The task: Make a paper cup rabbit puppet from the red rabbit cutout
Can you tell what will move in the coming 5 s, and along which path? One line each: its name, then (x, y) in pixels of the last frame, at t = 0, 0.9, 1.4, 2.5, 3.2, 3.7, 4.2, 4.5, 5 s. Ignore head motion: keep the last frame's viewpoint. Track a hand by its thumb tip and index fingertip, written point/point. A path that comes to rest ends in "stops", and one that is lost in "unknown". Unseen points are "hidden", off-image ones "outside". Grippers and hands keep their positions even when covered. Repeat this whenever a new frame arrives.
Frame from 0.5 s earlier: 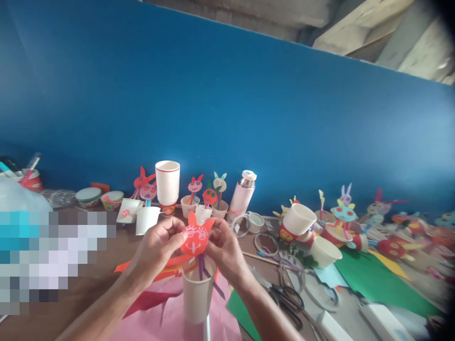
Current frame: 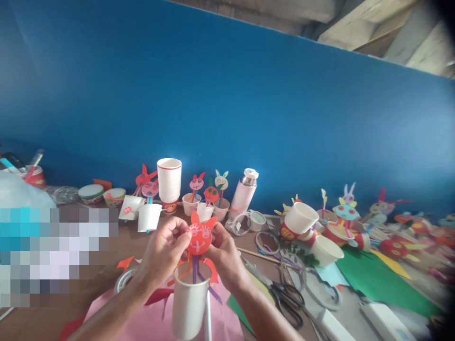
red paper rabbit head cutout: (200, 237) (201, 228) (206, 223) (188, 220) (200, 226) stops
white paper cup with purple and orange strips: (190, 303) (201, 280) (208, 259) (193, 258) (195, 293) (192, 289) (194, 291) stops
left hand: (194, 232)/(187, 235) (191, 227)/(187, 224) (199, 244)/(207, 231) (196, 229)/(191, 222) (202, 236)/(204, 230) (204, 235)/(202, 233) (205, 237)/(202, 233) stops
right hand: (192, 246)/(202, 230) (201, 234)/(207, 222) (210, 230)/(214, 217) (201, 254)/(200, 225) (207, 231)/(216, 222) (207, 233)/(216, 220) stops

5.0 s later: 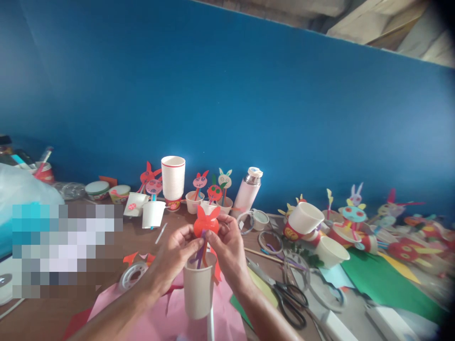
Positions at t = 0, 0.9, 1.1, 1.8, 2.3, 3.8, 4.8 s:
red paper rabbit head cutout: (206, 225) (197, 220) (200, 222) (206, 227) stops
white paper cup with purple and orange strips: (199, 289) (196, 271) (196, 273) (191, 277) (191, 277) (189, 284) (188, 289)
left hand: (209, 237)/(207, 233) (202, 229)/(202, 228) (204, 231)/(205, 228) (209, 238)/(209, 237) (207, 237)/(207, 240) (204, 241)/(205, 244) (205, 239)/(208, 235)
right hand: (207, 230)/(217, 219) (215, 226)/(217, 235) (209, 230)/(214, 238) (204, 236)/(211, 243) (205, 235)/(213, 244) (207, 236)/(213, 245) (208, 233)/(213, 224)

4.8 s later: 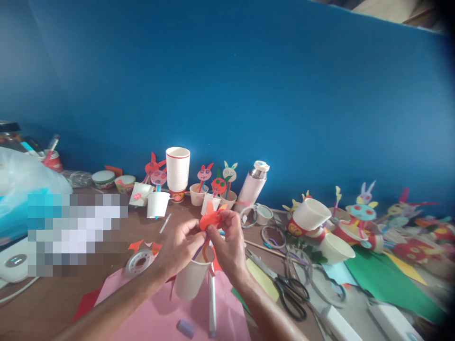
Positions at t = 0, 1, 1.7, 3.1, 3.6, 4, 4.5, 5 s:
red paper rabbit head cutout: (210, 221) (206, 214) (206, 214) (205, 216) (204, 221) (200, 223) (201, 221) (199, 218)
white paper cup with purple and orange strips: (192, 278) (198, 267) (200, 269) (200, 261) (208, 266) (205, 263) (205, 260) (206, 256)
left hand: (209, 230)/(212, 226) (209, 224)/(210, 216) (210, 223)/(212, 217) (209, 227)/(207, 224) (211, 230)/(208, 226) (208, 229)/(207, 231) (206, 231)/(206, 228) (211, 227)/(208, 222)
right hand: (212, 224)/(218, 216) (209, 222)/(211, 222) (210, 224)/(210, 224) (209, 225)/(207, 225) (210, 226)/(207, 229) (208, 230)/(206, 234) (207, 231)/(205, 240) (210, 228)/(206, 232)

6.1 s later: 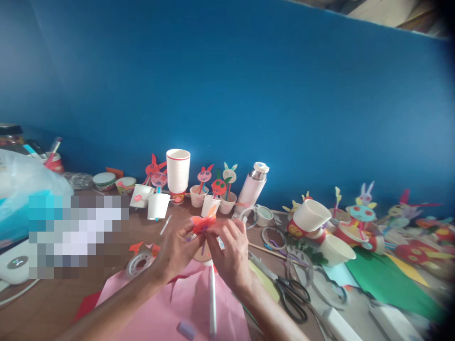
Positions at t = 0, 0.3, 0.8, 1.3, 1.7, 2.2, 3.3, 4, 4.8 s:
white paper cup with purple and orange strips: (204, 254) (203, 255) (202, 256) (204, 257) (206, 258) (207, 261) (209, 263) (207, 267) (208, 272)
left hand: (209, 230)/(211, 225) (210, 232)/(209, 229) (209, 230)/(210, 225) (211, 228)/(209, 226) (211, 229)/(209, 224) (213, 230)/(207, 232) (211, 228)/(209, 234) (207, 227)/(210, 223) (209, 228)/(212, 224)
right hand: (210, 230)/(206, 238) (211, 231)/(207, 238) (211, 232)/(206, 239) (212, 231)/(208, 235) (209, 228)/(210, 237) (210, 229)/(210, 239) (213, 228)/(212, 237) (212, 226)/(214, 231) (213, 223)/(212, 229)

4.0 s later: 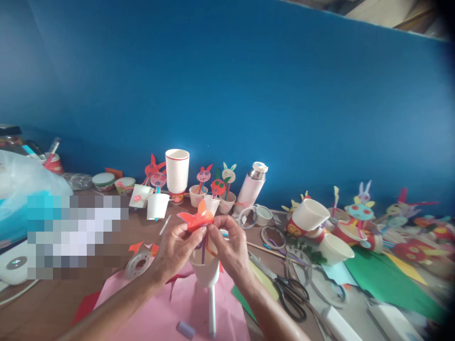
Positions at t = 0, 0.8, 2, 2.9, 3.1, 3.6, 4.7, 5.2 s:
red paper rabbit head cutout: (200, 220) (200, 221) (192, 212) (193, 215) (193, 215) (194, 222) (202, 218) (197, 213)
white paper cup with purple and orange strips: (206, 266) (207, 271) (197, 265) (203, 263) (204, 262) (208, 249) (206, 272) (204, 262)
left hand: (206, 227)/(209, 223) (208, 227)/(211, 224) (202, 217)/(203, 219) (204, 217)/(191, 237) (204, 219)/(188, 237) (201, 231)/(202, 208) (203, 221)/(203, 228) (198, 214)/(197, 221)
right hand: (211, 225)/(212, 230) (212, 223)/(211, 229) (209, 223)/(206, 231) (201, 235)/(199, 231) (199, 236)/(200, 231) (206, 232)/(205, 228) (203, 230)/(200, 230) (202, 235)/(199, 232)

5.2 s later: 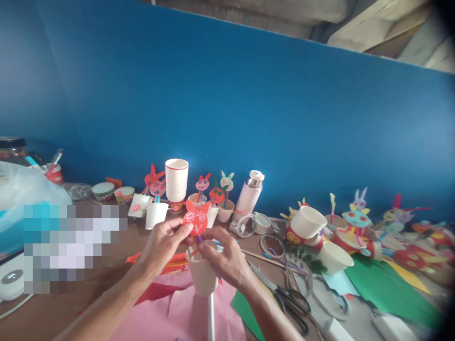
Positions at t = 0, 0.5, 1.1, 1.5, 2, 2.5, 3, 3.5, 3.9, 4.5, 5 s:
red paper rabbit head cutout: (196, 222) (201, 224) (202, 223) (201, 223) (202, 224) (198, 221) (199, 224) (201, 226) (196, 222) (194, 221) (217, 204)
white paper cup with purple and orange strips: (203, 272) (203, 276) (200, 278) (199, 280) (198, 279) (195, 275) (195, 279) (196, 280) (195, 275) (189, 268) (203, 248)
left hand: (197, 223)/(196, 230) (199, 225)/(198, 234) (200, 226)/(195, 235) (199, 227)/(196, 234) (202, 227)/(203, 229) (198, 225)/(199, 231) (198, 228)/(194, 238) (199, 230)/(199, 241) (197, 225)/(197, 233) (194, 223)/(192, 231) (187, 215)/(194, 214)
right hand: (201, 244)/(198, 241) (203, 245)/(197, 250) (203, 244)/(196, 252) (204, 244)/(194, 253) (203, 245)/(194, 254) (207, 231)/(200, 239) (208, 230)/(202, 240) (203, 235)/(201, 243) (206, 232)/(202, 237) (190, 259)/(194, 231) (209, 238)/(211, 214)

